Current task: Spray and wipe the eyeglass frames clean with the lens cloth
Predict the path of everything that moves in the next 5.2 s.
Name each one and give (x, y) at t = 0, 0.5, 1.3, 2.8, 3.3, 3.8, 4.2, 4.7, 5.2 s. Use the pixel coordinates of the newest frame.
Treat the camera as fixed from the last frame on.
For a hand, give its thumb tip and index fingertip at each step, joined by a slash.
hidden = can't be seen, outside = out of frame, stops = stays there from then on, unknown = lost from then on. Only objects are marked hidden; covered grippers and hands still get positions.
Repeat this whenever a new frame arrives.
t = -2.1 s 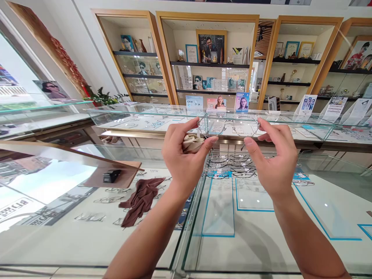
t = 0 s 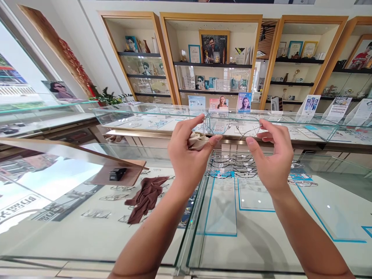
beige lens cloth: (198, 141) (199, 139) (197, 142) (198, 142) (199, 144) (201, 143) (200, 141) (203, 148) (205, 144)
left hand: (219, 134)/(207, 116) (221, 134)/(208, 119) (220, 135)/(203, 118) (219, 135)/(196, 113) (221, 137)/(196, 115) (222, 136)/(202, 116) (218, 134)/(200, 116) (223, 142)/(198, 117) (221, 142)/(199, 115)
right hand: (249, 137)/(257, 119) (253, 141)/(267, 115) (252, 135)/(255, 120) (258, 135)/(258, 119) (262, 134)/(259, 119) (262, 131)/(258, 123) (256, 131)/(253, 125) (265, 128)/(255, 127) (265, 131)/(253, 129)

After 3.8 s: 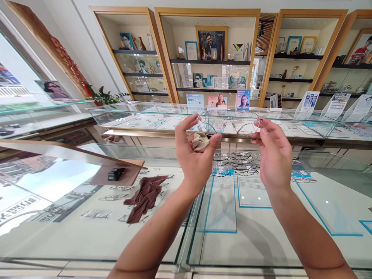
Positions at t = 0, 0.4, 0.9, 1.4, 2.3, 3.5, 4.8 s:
round dark wire-rimmed eyeglasses: (229, 124) (225, 123) (230, 128) (230, 127) (229, 131) (244, 166) (305, 152)
beige lens cloth: (199, 142) (197, 140) (201, 146) (204, 142) (198, 147) hidden (226, 181)
right hand: (261, 128)/(257, 120) (255, 128)/(252, 122) (263, 125)/(254, 124) (263, 128)/(251, 127) (259, 125)/(247, 129) (252, 166)/(246, 163) (296, 165)/(291, 165)

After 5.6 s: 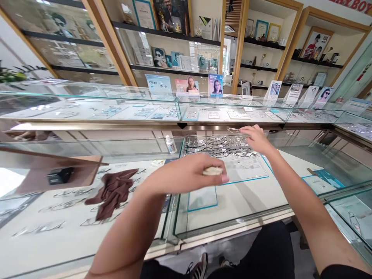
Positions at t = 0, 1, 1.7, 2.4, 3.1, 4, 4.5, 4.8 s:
pale translucent eyeglasses: (237, 130) (204, 159) (211, 160) (214, 161) (220, 162) (220, 152) (235, 143) (235, 143)
beige lens cloth: (213, 170) (199, 179) (199, 175) (198, 172) (187, 155) (204, 167) (199, 162) (169, 182)
left hand: (229, 178)/(221, 183) (207, 158)/(206, 159) (210, 157)/(206, 162) (211, 158)/(206, 162) (192, 150)/(193, 148) (208, 164)/(212, 164) (205, 159)/(202, 156) (178, 152)/(171, 155)
right hand: (248, 137)/(238, 133) (216, 168)/(205, 157) (217, 158)/(216, 161) (217, 159)/(218, 163) (221, 157)/(222, 160) (227, 151)/(225, 153) (237, 142)/(237, 144) (237, 142)/(238, 145)

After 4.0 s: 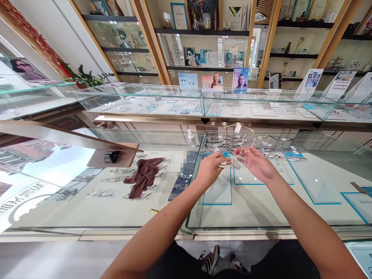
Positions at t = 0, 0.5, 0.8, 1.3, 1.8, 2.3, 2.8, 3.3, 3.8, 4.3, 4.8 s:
pale translucent eyeglasses: (239, 150) (258, 142) (257, 143) (254, 145) (252, 145) (251, 145) (252, 145) (247, 153) (233, 164) (240, 156) (242, 152)
beige lens cloth: (222, 164) (218, 158) (190, 173) hidden hidden hidden hidden (186, 163) stops
small white spray bottle: (191, 138) (191, 138) (191, 138) (191, 138) (191, 137) (191, 137) (182, 132) (210, 158) (217, 159) (223, 162) (190, 140)
left hand: (226, 161)/(231, 161) (224, 156)/(221, 152) (199, 147)/(193, 148) (204, 147)/(198, 137) (203, 146)/(197, 139) (204, 148)/(198, 140) (191, 139)/(190, 136) (202, 138)/(212, 159) (225, 153)/(220, 163) (227, 157)/(223, 167) (195, 139)/(197, 143)
right hand: (246, 150)/(245, 152) (260, 141)/(260, 144) (260, 141)/(260, 144) (257, 143)/(257, 144) (254, 145)/(254, 145) (254, 145)/(253, 146) (256, 145)/(254, 146) (249, 151)/(249, 153) (234, 163)/(236, 166) (240, 156)/(243, 159) (243, 153)/(245, 157)

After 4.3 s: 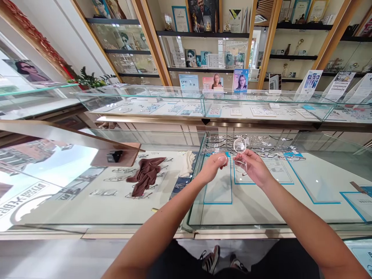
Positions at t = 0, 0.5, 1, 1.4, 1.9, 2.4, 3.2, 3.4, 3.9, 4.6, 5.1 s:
beige lens cloth: (187, 163) (187, 163) (187, 163) (187, 163) (187, 166) (188, 153) (230, 160) (232, 161) (236, 164) (234, 174) (239, 170)
small white spray bottle: (224, 160) (192, 139) (171, 145) stops
left hand: (227, 156)/(224, 167) (196, 139)/(197, 143) (179, 148)/(177, 145) (174, 141)/(165, 134) (192, 157)/(186, 156) (187, 143)/(183, 147) (219, 163)/(231, 147) (225, 169)/(235, 150) (238, 164)/(238, 152) (240, 165)/(239, 165) (244, 171)/(244, 167)
right hand: (241, 155)/(243, 158) (243, 153)/(245, 156) (244, 151)/(246, 155) (243, 152)/(246, 155) (244, 152)/(246, 156) (245, 151)/(246, 154) (248, 151)/(247, 153) (246, 151)/(246, 154) (241, 154)/(241, 155) stops

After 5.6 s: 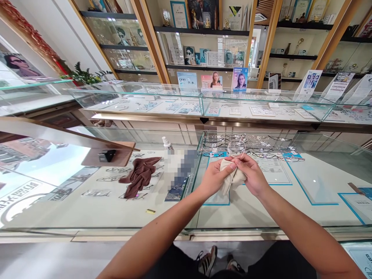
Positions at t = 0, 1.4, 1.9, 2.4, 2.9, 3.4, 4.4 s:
pale translucent eyeglasses: (237, 156) (238, 156) (237, 155) (234, 158) (234, 161) (231, 168) (234, 166)
beige lens cloth: (232, 174) (236, 172) (237, 173) (232, 178) (224, 165) (221, 160) (225, 164)
left hand: (236, 163)/(234, 167) (240, 171)/(240, 165) (235, 164)/(238, 170) (232, 161)/(228, 173) (218, 147)/(227, 157) (213, 142)/(225, 154) (225, 153)/(226, 163)
right hand: (235, 159)/(235, 162) (239, 157)/(240, 160) (238, 158)/(238, 159) (235, 162)/(235, 162) (238, 159)/(238, 163) (230, 165)/(233, 169) (232, 163)/(235, 167)

